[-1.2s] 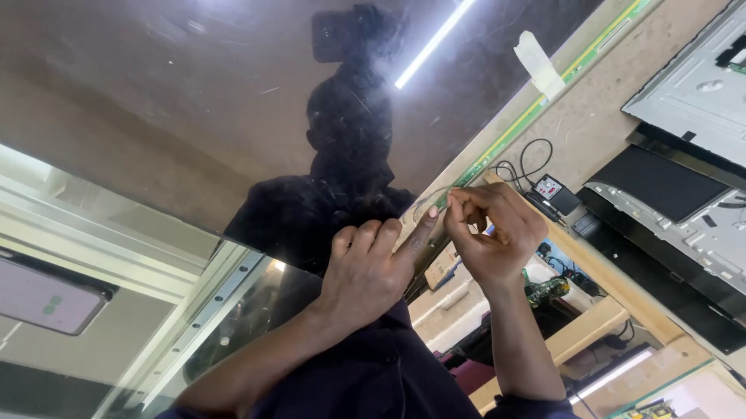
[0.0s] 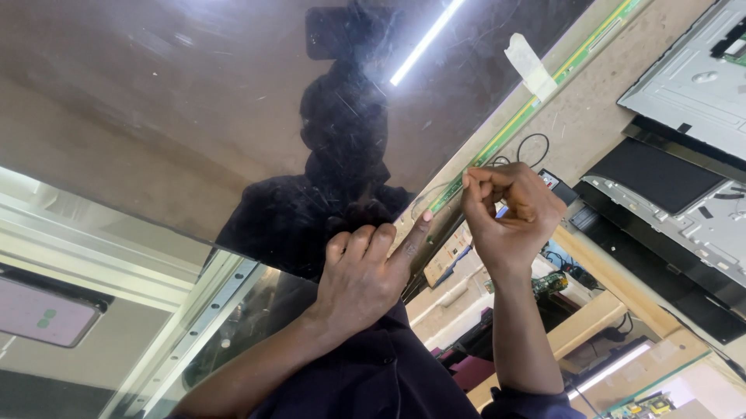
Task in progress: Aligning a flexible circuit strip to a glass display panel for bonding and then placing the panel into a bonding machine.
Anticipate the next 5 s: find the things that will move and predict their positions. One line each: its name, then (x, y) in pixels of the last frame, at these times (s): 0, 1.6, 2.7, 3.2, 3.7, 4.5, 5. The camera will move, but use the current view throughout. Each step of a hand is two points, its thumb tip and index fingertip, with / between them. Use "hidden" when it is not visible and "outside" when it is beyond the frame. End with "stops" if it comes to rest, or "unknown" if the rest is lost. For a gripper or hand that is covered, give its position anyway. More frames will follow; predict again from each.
right hand: (465, 168)/(469, 172) outside outside outside outside outside outside

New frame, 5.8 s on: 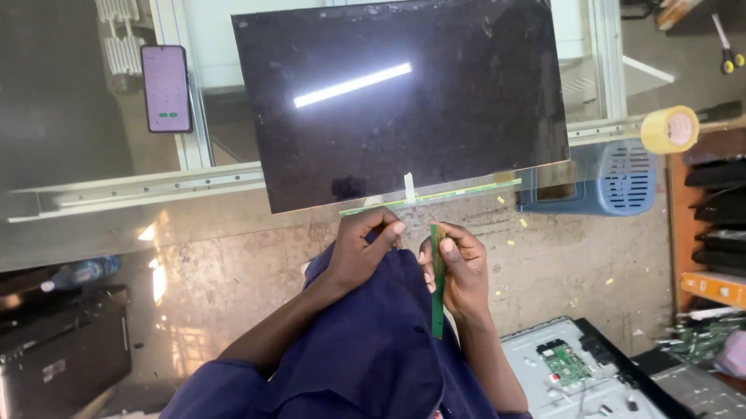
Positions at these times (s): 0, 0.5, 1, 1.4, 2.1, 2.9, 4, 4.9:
long green circuit strip with gold tip: (437, 282) (489, 225) (449, 218) (383, 213) (377, 213) (376, 215) stops
left hand: (405, 219)/(403, 237) (448, 190)/(454, 193) (424, 218)/(427, 220) (365, 224)/(341, 237) (371, 215)/(347, 216) (369, 217)/(348, 216) (374, 215)/(351, 217) (367, 218)/(349, 218)
right hand: (444, 240)/(431, 221) (473, 190)/(454, 183) (433, 218)/(423, 216) (379, 212)/(368, 214) (375, 211)/(367, 216) (374, 212)/(368, 217) stops

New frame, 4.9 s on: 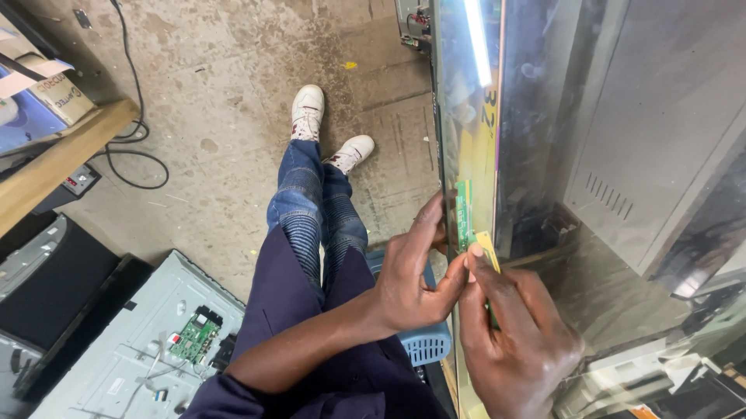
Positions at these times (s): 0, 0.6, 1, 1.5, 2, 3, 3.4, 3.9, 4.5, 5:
long green circuit strip with gold tip: (491, 289) (491, 289) (490, 282) (494, 284) (493, 291) (492, 289) (492, 284) (490, 282) (488, 276) (487, 270)
right hand: (480, 265)/(473, 256) (484, 263)/(473, 253) (482, 258)/(474, 246) (478, 262)/(475, 248) (482, 264)/(476, 251) (481, 261)/(476, 255) (488, 262)/(475, 251) (484, 256)/(474, 245) (485, 249)/(471, 236) (482, 243)/(468, 231)

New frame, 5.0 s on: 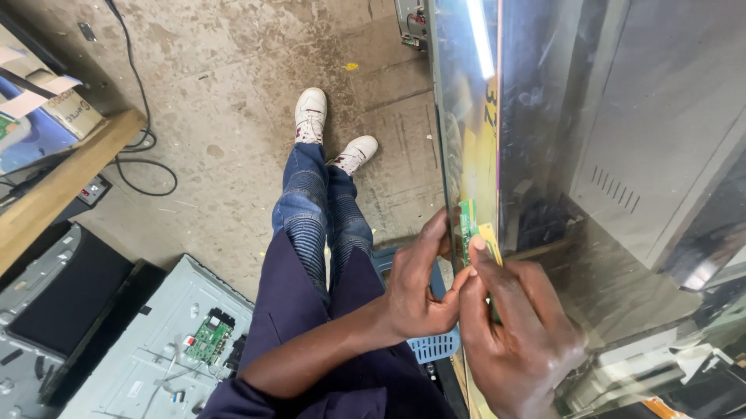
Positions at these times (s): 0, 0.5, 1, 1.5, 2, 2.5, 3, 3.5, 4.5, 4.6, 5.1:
long green circuit strip with gold tip: (492, 285) (493, 283) (493, 285) (510, 287) (495, 294) (490, 305) (489, 306) (489, 304) (493, 303) (492, 296) (498, 305)
right hand: (487, 258)/(473, 247) (488, 254)/(475, 244) (490, 256)/(475, 246) (505, 296)/(510, 274) (485, 273)/(498, 260) (479, 275)/(480, 266) (482, 273)/(478, 266) (473, 275)/(476, 264) (483, 276)/(480, 258) (473, 282)/(480, 258) (482, 287)/(490, 261)

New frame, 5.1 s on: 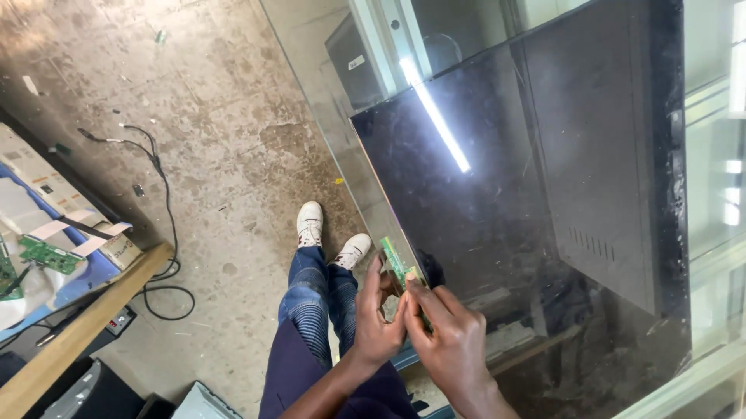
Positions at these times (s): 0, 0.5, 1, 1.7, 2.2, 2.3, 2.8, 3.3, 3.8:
long green circuit strip with gold tip: (422, 312) (431, 310) outside outside outside outside (501, 171) (566, 273) (513, 350)
left hand: (408, 292)/(383, 250) (412, 295)/(382, 250) (414, 293)/(387, 252) (412, 293)/(388, 253) (414, 299)/(385, 261) (414, 299)/(387, 259) (411, 284)/(397, 246) (410, 299)/(385, 248) (382, 392)/(392, 395)
right hand: (410, 301)/(408, 280) (416, 307)/(413, 279) outside outside outside outside (498, 88)/(494, 54) (640, 207)/(629, 178) (588, 325)/(592, 296)

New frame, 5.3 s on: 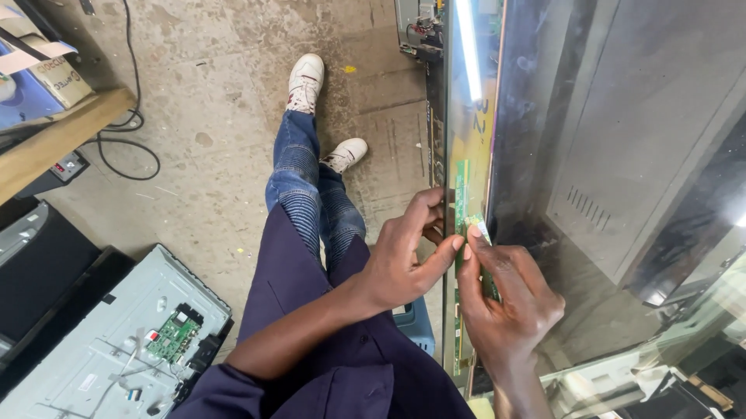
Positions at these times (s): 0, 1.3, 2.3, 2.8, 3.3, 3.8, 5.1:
long green circuit strip with gold tip: (487, 274) (481, 260) (482, 263) (482, 262) (482, 261) (482, 259) (486, 256)
left hand: (460, 240)/(449, 193) (461, 233)/(453, 197) (463, 233)/(455, 198) (464, 233)/(455, 198) (465, 234)/(458, 197) (465, 232)/(457, 197) (472, 231)/(460, 204)
right hand: (473, 242)/(472, 234) (468, 236)/(470, 221) stops

